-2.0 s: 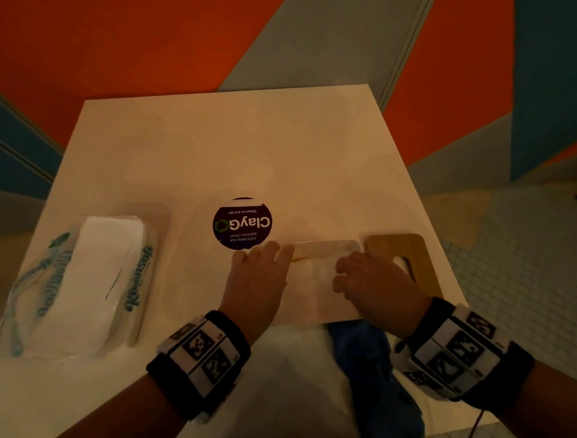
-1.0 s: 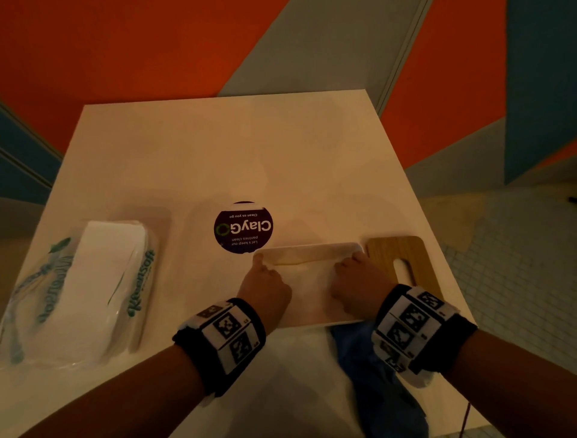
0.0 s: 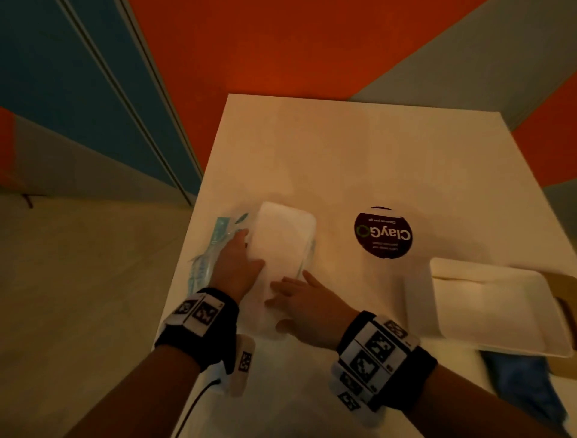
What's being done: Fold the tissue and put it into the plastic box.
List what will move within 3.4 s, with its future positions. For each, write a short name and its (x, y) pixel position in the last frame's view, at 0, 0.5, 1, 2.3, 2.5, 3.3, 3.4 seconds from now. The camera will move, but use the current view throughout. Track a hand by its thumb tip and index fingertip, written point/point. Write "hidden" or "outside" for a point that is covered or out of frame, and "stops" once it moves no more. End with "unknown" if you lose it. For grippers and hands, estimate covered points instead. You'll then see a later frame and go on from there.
white folded tissue: (278, 257) (280, 251) (261, 250) (257, 253) (250, 239) (268, 247) (276, 254)
left hand: (262, 260)/(246, 229) (264, 258)/(263, 226) (250, 235)/(247, 218) (269, 238)/(261, 202) (254, 218)/(258, 200) (236, 214)/(241, 212) (242, 226)/(249, 221)
right hand: (277, 321)/(262, 297) (270, 311)/(260, 294) (282, 257)/(298, 225) (264, 242)/(277, 206) (270, 226)/(278, 198) (321, 257)/(327, 220) (321, 261)/(326, 223)

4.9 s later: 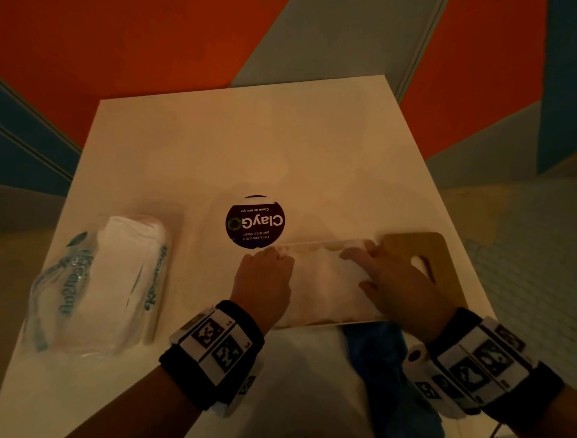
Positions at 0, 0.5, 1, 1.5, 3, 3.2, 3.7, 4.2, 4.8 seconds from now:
left hand: (286, 272)/(293, 250) (288, 283)/(290, 250) (293, 319)/(311, 306) (284, 297)/(282, 271) (285, 274)/(300, 253) (174, 249)/(177, 224) (110, 282)/(94, 253) (102, 287)/(99, 273) (102, 285)/(102, 252)
right hand: (359, 276)/(334, 245) (375, 321)/(354, 261) (353, 310)/(343, 310) (380, 288)/(393, 294) (333, 300)/(335, 305) (204, 349)/(205, 330) (115, 345)/(119, 324) (99, 318)/(114, 300) (104, 311)/(117, 292)

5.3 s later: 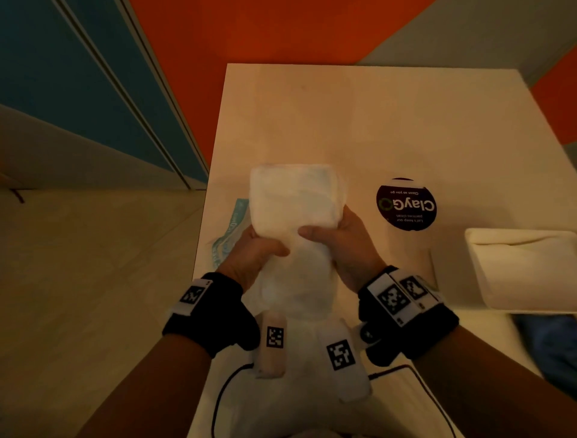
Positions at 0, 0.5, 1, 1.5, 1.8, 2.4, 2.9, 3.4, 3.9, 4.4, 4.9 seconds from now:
white folded tissue: (295, 237) (278, 179) (341, 189) (503, 264) (552, 256) (539, 272) (546, 273) (523, 273) (535, 273) stops
left hand: (289, 254)/(296, 224) (271, 176)/(275, 165) (346, 196)/(312, 157) (437, 244)/(448, 232) (514, 244)/(481, 216) (492, 264)/(490, 221) (501, 265)/(499, 227) (501, 303)/(508, 295) (521, 257)/(503, 239) (301, 257)/(276, 230) (297, 254)/(265, 221)
right hand: (294, 230)/(308, 197) (358, 219)/(339, 186) (382, 248)/(389, 206) (546, 273)/(547, 247) outside (573, 267)/(560, 231) outside outside (572, 283)/(565, 272) (411, 326)/(393, 303) (314, 293)/(306, 276)

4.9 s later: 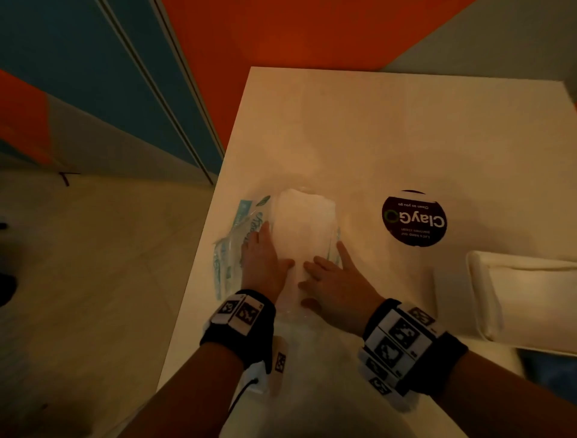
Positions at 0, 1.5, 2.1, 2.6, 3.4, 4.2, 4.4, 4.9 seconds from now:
white folded tissue: (302, 239) (370, 228) (547, 304) (569, 309) (547, 310) (561, 315) (565, 315) (560, 312)
left hand: (291, 258)/(264, 222) (329, 199)/(334, 173) (516, 291)/(507, 236) (532, 307)/(540, 241) (511, 324)/(515, 291) (565, 288)/(574, 257) (565, 288)/(564, 275) (560, 279)/(550, 277)
right hand: (301, 298)/(297, 280) (414, 254)/(421, 219) outside outside outside outside outside outside

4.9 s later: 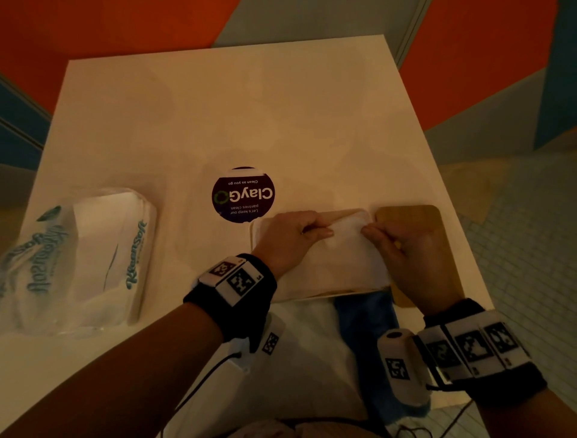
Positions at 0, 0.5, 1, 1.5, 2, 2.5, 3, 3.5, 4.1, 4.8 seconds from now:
white folded tissue: (329, 259) (343, 245) (335, 240) (335, 238) (334, 239) (331, 239) (330, 239) (326, 241) stops
left hand: (330, 228)/(329, 228) (362, 290)/(357, 247) (354, 268)/(350, 261) (355, 262)/(351, 251) (371, 274)/(356, 243) (374, 275)/(361, 247) (382, 281)/(362, 251) (371, 276)/(362, 245) (365, 270)/(366, 239) (361, 271)/(363, 239)
right hand: (354, 230)/(358, 231) (359, 238)/(368, 222) (371, 227)/(372, 212) (369, 273)/(363, 219) (368, 272)/(358, 239) (369, 265)/(360, 235) (364, 266)/(366, 257) (370, 266)/(367, 260) (370, 260)/(369, 267) (364, 267)/(361, 269)

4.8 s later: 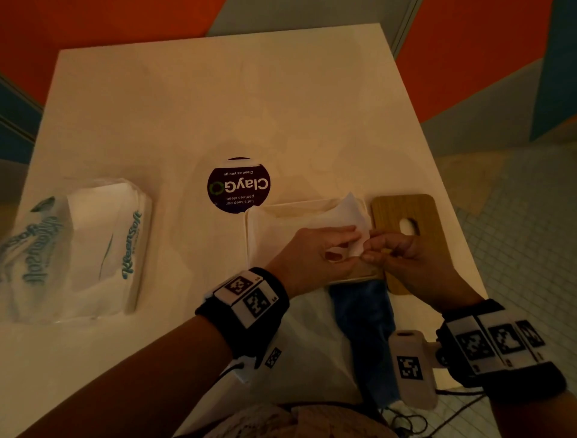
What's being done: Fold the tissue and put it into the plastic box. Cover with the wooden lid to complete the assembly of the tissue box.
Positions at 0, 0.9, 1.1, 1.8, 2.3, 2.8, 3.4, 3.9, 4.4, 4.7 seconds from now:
white folded tissue: (317, 230) (319, 229) (319, 229) (315, 229) (314, 229) (335, 238) (314, 244) (313, 245) (329, 244) (324, 241)
left hand: (355, 258)/(358, 227) (352, 248)/(347, 243) (354, 252)/(350, 247) (351, 244)/(355, 233) (361, 238)/(360, 237) (334, 235)/(340, 238) (293, 251)/(299, 228) (297, 253)/(299, 219) (317, 232)/(320, 224) (311, 232)/(310, 230)
right hand: (358, 252)/(355, 254) (357, 238)/(365, 246) (358, 243)/(362, 243) (358, 240)/(353, 243) (361, 242)/(363, 245) (375, 254)/(386, 240) (364, 268)/(360, 264) (333, 229)/(327, 229) (366, 204)/(368, 185) (370, 267)/(404, 228)

